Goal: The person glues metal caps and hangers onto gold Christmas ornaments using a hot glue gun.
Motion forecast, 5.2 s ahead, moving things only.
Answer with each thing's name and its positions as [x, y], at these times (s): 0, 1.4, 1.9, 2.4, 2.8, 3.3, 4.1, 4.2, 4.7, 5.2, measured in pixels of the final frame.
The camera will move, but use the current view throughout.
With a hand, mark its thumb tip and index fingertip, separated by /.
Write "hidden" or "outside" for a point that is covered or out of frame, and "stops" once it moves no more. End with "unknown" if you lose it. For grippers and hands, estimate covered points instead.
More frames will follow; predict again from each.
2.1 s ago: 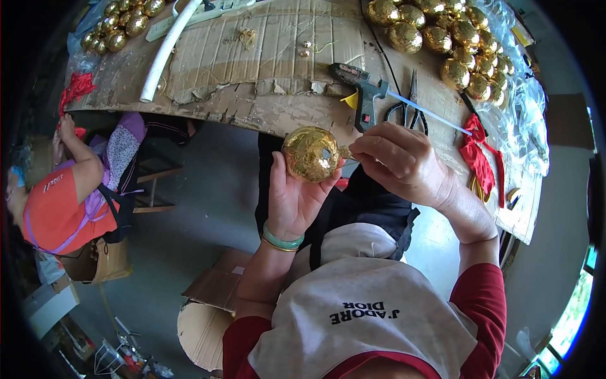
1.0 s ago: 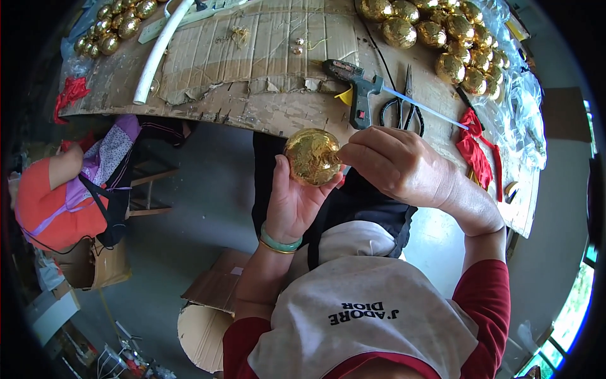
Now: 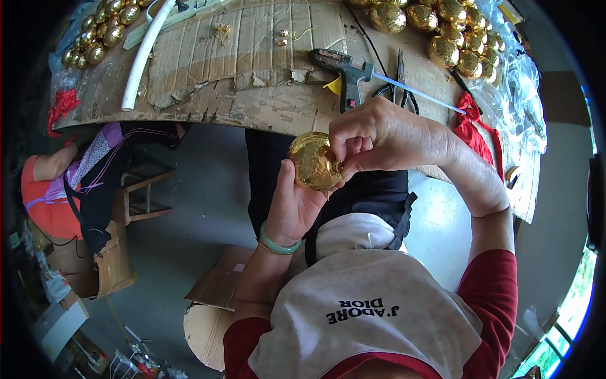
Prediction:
gold ball ornament: [316, 161] outside hidden hidden hidden hidden hidden hidden hidden hidden
gold ball ornament: [114, 36] [114, 36] [114, 36] [114, 36] [116, 35] [111, 36] [180, 130] [210, 137] [245, 151] [243, 148]
dark green hot glue gun: [349, 73] [349, 73] [349, 73] [349, 73] [349, 73] [349, 73] [349, 73] [347, 73] [363, 69] [343, 139]
left hand: [277, 156]/[319, 141] [236, 171]/[267, 152] [210, 137]/[213, 121] [152, 56]/[154, 53] [126, 42]/[112, 37] [122, 33]/[106, 33] [157, 139]/[184, 114] [183, 147]/[206, 123] [230, 158]/[234, 133] [227, 149]/[234, 125]
right hand: [346, 176]/[348, 158] outside [381, 112]/[376, 99] [373, 145]/[372, 127] [376, 146]/[377, 130] [373, 153]/[378, 138] [351, 123]/[362, 100] [343, 114]/[363, 95] [358, 99]/[376, 89] [356, 167]/[349, 136]

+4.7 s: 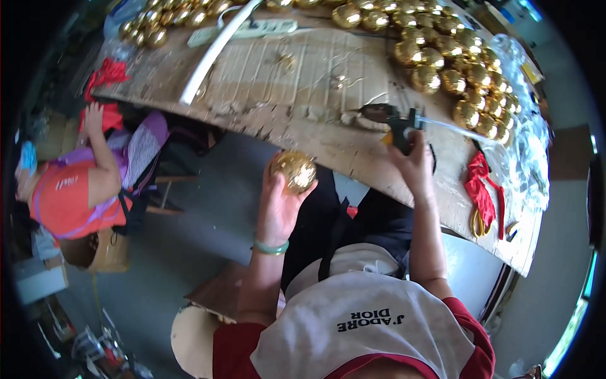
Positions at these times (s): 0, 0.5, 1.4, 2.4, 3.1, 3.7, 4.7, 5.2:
gold ball ornament: [293, 171] [293, 168] [302, 164] [308, 166] [311, 166] [310, 168] [303, 168] [298, 171]
dark green hot glue gun: [399, 122] [380, 177] [374, 189] [383, 194] [383, 194] [386, 194] [405, 135] [400, 135]
left hand: [277, 175]/[282, 154] [279, 166]/[286, 147] [305, 166]/[286, 143] [295, 163]/[295, 147] [297, 164]/[298, 148] [292, 165]/[299, 149] [275, 172]/[288, 155] unknown
right hand: [390, 147]/[405, 141] [383, 203]/[381, 176] [370, 213]/[371, 201] [375, 211]/[375, 199] [375, 211]/[381, 198] [374, 212]/[378, 195] [397, 143]/[388, 151] [412, 150]/[409, 149]

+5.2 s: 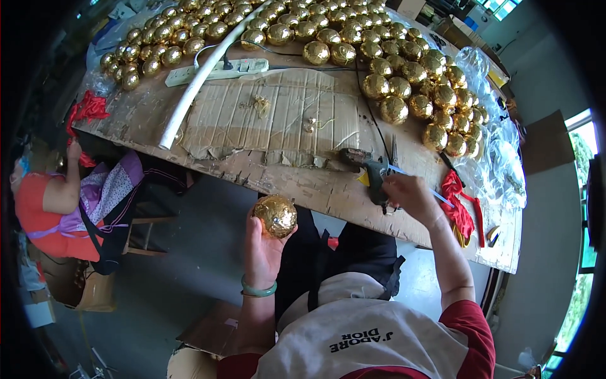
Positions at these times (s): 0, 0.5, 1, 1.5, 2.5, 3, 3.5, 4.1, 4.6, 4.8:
gold ball ornament: [277, 216] [274, 219] [277, 215] [329, 218] [331, 230] [334, 221] [334, 223] [334, 225] stops
small gold cap with hanger loop: [310, 127] [309, 127] [321, 70] [368, 199] [365, 227] [371, 228] [363, 228] [359, 229] stops
right hand: [386, 181]/[383, 180] [315, 117]/[313, 112] [326, 70]/[323, 68] [371, 200]/[361, 189] [369, 230]/[366, 222] [380, 228]/[378, 220] [374, 233]/[371, 224] [372, 237]/[365, 226] [364, 234]/[364, 230] [362, 236]/[364, 230]

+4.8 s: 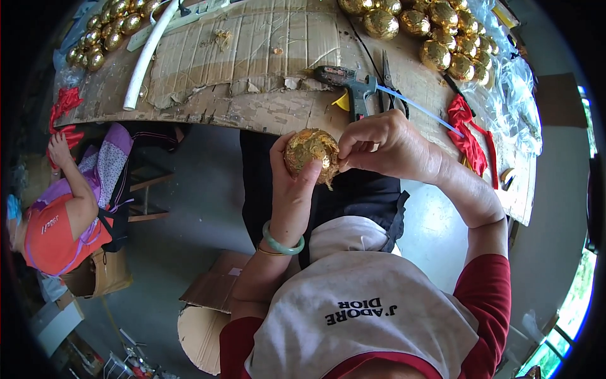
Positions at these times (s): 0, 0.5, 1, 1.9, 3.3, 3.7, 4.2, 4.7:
gold ball ornament: [312, 156] [313, 156] [318, 157] outside hidden hidden hidden hidden
gold ball ornament: [148, 7] [148, 7] [148, 7] [148, 7] [150, 14] outside [176, 78] [233, 127]
left hand: [315, 158]/[296, 134] [313, 156]/[301, 134] [320, 158]/[302, 135] [234, 149]/[243, 130] [158, 18]/[154, 3] outside [139, 96]/[195, 54] [212, 128]/[256, 105]
right hand: [347, 164]/[348, 156] [348, 162]/[344, 155] [347, 170]/[354, 156] outside [382, 164]/[385, 157] [382, 148]/[383, 138] [368, 124]/[376, 111] [346, 114]/[374, 110]

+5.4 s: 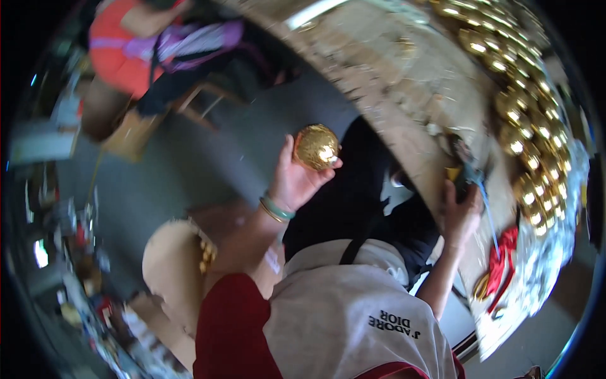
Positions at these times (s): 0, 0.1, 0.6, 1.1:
gold ball ornament: [316, 148] [252, 167] hidden hidden
left hand: [280, 135]/[321, 136] [230, 163]/[253, 158] [180, 244]/[172, 249] outside
right hand: [450, 182]/[468, 186] [452, 183]/[472, 185] [441, 191]/[466, 185] [430, 206]/[460, 195]

